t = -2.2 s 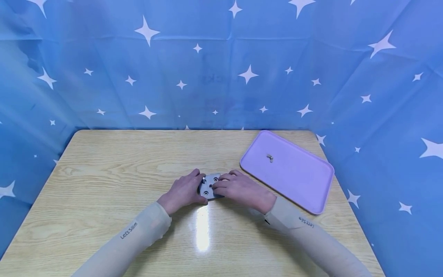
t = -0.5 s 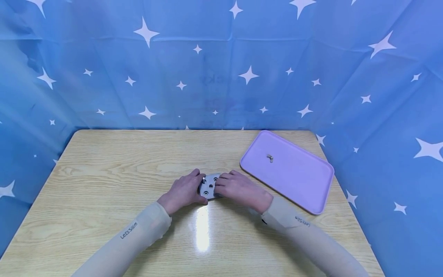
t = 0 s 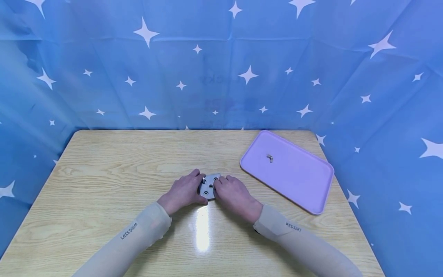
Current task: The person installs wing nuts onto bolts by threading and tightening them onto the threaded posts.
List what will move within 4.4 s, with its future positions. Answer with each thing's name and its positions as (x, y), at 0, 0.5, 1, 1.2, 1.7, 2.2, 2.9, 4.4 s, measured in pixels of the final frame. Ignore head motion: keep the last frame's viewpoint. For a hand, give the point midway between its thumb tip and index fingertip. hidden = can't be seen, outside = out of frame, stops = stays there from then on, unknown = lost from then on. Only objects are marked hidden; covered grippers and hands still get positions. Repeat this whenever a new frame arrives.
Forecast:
metal wing nut: (217, 189) (218, 189) (218, 189) (218, 189) (218, 189) (218, 189) (220, 189) (214, 177)
left hand: (212, 191) (212, 191) (212, 190) (212, 190) (212, 190) (213, 190) (209, 189) (203, 206)
right hand: (223, 189) (222, 196) (224, 192) (224, 190) (226, 192) (225, 191) (235, 192) (228, 178)

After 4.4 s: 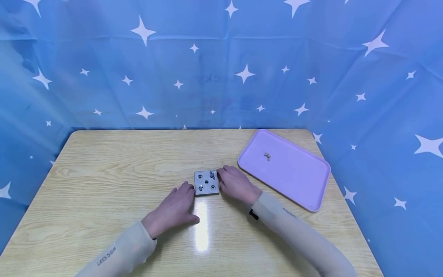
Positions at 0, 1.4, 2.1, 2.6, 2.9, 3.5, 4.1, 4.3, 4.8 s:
metal wing nut: (212, 175) (201, 175) stops
metal wing nut: (267, 156) (267, 156) (267, 156) (267, 156) (267, 156) (267, 156) (269, 152) (265, 153) (238, 167)
left hand: (201, 205) (197, 195) (205, 184) (209, 185) stops
right hand: (225, 177) (221, 174) (237, 166) (256, 161) (271, 152) (271, 156) (274, 157) (269, 155) (243, 168)

